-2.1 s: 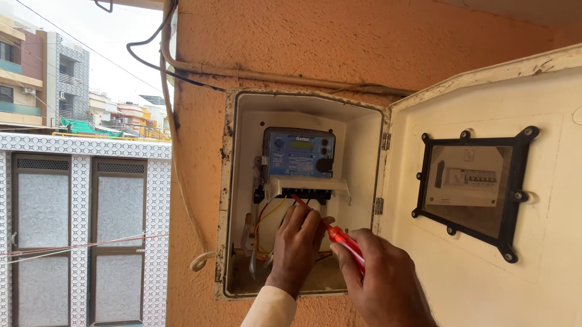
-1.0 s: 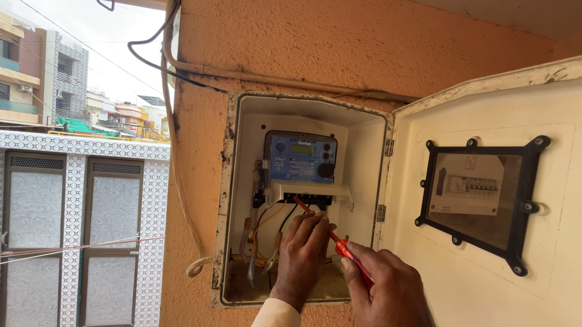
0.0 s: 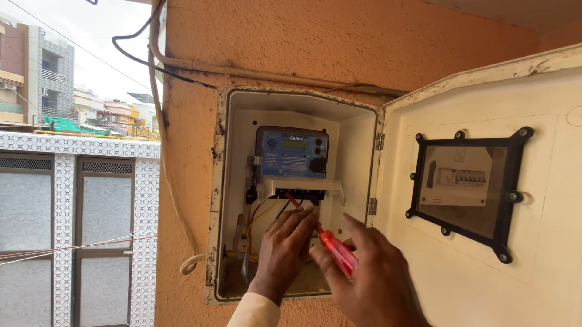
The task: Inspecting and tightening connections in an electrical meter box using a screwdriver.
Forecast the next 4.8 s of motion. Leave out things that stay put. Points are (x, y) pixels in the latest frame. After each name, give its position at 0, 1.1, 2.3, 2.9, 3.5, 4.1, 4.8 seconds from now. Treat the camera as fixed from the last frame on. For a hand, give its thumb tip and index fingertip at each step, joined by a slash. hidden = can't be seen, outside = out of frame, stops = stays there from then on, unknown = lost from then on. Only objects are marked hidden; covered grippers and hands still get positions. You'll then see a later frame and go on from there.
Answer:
red screwdriver: (324, 235) (333, 246) (345, 256) (344, 257) (332, 239) (337, 234) (337, 241)
left hand: (311, 230)/(316, 210) (320, 235)/(322, 221) (330, 247)/(336, 231) (327, 248)/(334, 232) (322, 225)/(328, 204) (326, 227)/(332, 208) (337, 229)/(329, 223)
right hand: (317, 261)/(336, 220) (341, 265)/(348, 242) (377, 268)/(363, 270) (370, 270)/(360, 271) (347, 245)/(346, 241) (355, 252)/(348, 239) (349, 262)/(362, 238)

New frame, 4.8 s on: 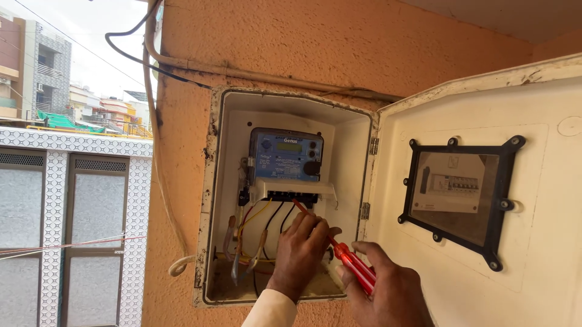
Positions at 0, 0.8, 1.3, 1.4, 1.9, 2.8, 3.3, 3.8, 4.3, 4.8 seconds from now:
red screwdriver: (336, 246) (338, 243) (333, 244) (333, 244) (333, 244) (330, 235) (334, 238) (338, 241) (349, 254) (347, 249)
left hand: (337, 234)/(329, 227) (321, 232)/(321, 223) (320, 231)/(319, 223) (320, 229)/(318, 223) (321, 230)/(319, 223) (318, 231)/(323, 209) (319, 228)/(323, 211) (327, 229)/(328, 215) (327, 242)/(337, 221) (330, 236)/(337, 219)
right hand: (348, 267)/(361, 244) (348, 256)/(353, 244) (342, 256)/(349, 244) (342, 258)/(348, 244) (340, 258)/(350, 243) (338, 276)/(342, 240) (344, 263)/(340, 240) (342, 252)/(343, 234) (354, 272)/(359, 247) (356, 262)/(363, 242)

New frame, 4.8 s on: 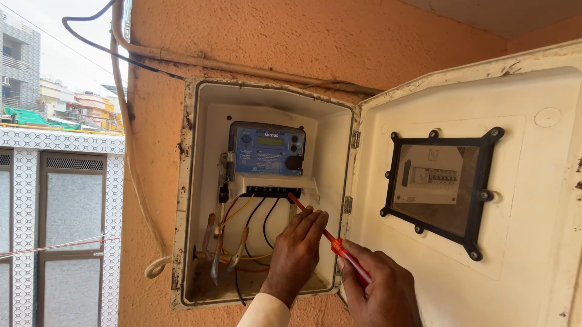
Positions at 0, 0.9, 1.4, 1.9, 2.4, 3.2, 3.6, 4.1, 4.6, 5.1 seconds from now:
red screwdriver: (333, 243) (335, 229) (340, 230) (338, 240) (345, 232) (339, 237) (337, 234) (337, 231) (340, 224) (342, 222)
left hand: (317, 230)/(323, 213) (315, 228)/(326, 207) (330, 218)/(322, 211) (336, 224)/(333, 219) (331, 226)/(334, 217) (322, 223)/(326, 208) (324, 222)/(326, 210) (324, 221)/(325, 209) (330, 213)/(326, 205) (326, 215)/(331, 200)
right hand: (342, 256)/(349, 235) (343, 236)/(344, 249) (359, 253)/(361, 251) (371, 238)/(377, 239) (364, 241)/(387, 208) (348, 253)/(354, 235) (347, 253)/(350, 229) (348, 256)/(347, 230) (360, 226)/(355, 233) (352, 235)/(375, 216)

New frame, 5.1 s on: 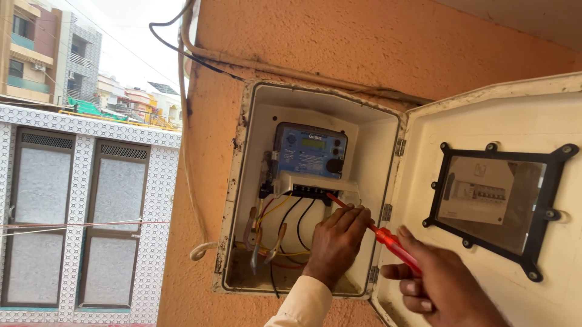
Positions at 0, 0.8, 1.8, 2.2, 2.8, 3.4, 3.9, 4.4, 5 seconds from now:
red screwdriver: (376, 231) (373, 234) (374, 245) (371, 256) (368, 245) (372, 246) (377, 244) stops
left hand: (360, 222)/(367, 208) (362, 227)/(358, 218) (362, 235)/(362, 225) (353, 237)/(352, 228) (338, 216)/(340, 217) (340, 216)/(341, 217) stops
right hand: (386, 245)/(411, 229) (391, 260)/(392, 241) (396, 274)/(392, 242) (382, 271)/(389, 263) (378, 255)/(379, 254) (383, 256)/(383, 253) (391, 260)/(391, 254) stops

